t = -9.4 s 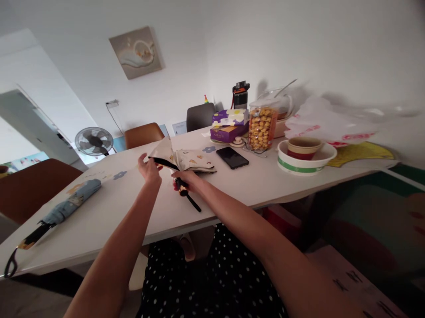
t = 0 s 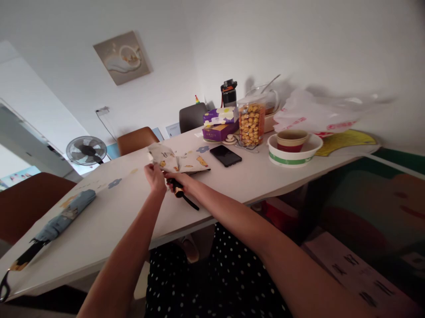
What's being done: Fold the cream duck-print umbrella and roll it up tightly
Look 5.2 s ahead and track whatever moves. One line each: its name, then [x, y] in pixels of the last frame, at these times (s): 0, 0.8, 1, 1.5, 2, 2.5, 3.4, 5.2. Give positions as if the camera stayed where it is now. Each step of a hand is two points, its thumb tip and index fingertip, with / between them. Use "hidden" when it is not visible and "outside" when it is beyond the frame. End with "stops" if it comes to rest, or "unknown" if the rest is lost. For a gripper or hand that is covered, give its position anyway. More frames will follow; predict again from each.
cream duck-print umbrella: [173, 165] [172, 169] [171, 165] [171, 165] [173, 164] [168, 166] [162, 173] [165, 172]
left hand: [159, 164]/[157, 165] [151, 172]/[150, 171] [151, 173]/[148, 172] [150, 176]/[149, 174] [151, 172]/[150, 166] [159, 165]/[161, 167] [146, 165]/[157, 163] [161, 164]/[165, 163]

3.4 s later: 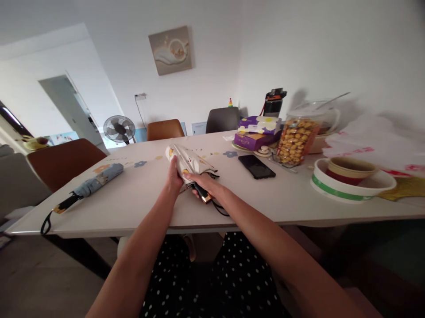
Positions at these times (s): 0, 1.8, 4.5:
left hand: [176, 155]/[185, 156] [190, 158]/[193, 158] [178, 164]/[177, 164]

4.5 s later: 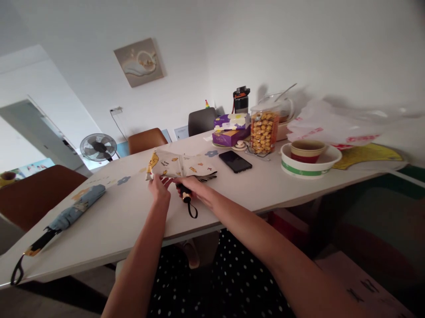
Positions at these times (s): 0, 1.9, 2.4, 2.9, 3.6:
cream duck-print umbrella: [177, 169] [182, 164] [178, 163] [178, 166] [170, 175]
left hand: [160, 174]/[159, 174] [162, 180]/[160, 174] [169, 180]/[170, 176] [168, 163]/[174, 165] [163, 169]/[169, 164]

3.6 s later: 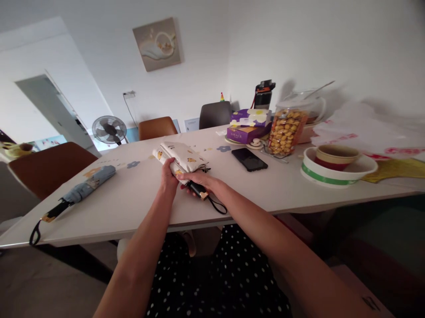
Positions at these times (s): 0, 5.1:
cream duck-print umbrella: [181, 164] [194, 161]
left hand: [175, 158]/[180, 154] [159, 173]/[162, 166]
right hand: [176, 177]/[181, 181] [194, 159]/[194, 170]

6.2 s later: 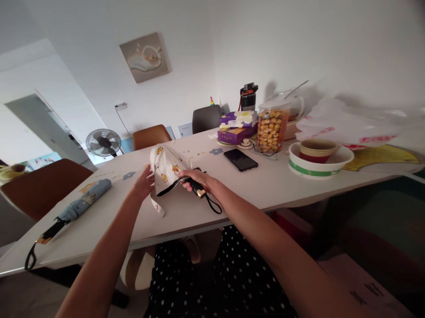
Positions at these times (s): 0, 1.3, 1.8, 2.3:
cream duck-print umbrella: [173, 169] [172, 168] [175, 164] [175, 160]
right hand: [176, 174]/[182, 177] [172, 180]/[179, 182] [174, 177]/[179, 180] [172, 178]/[171, 179]

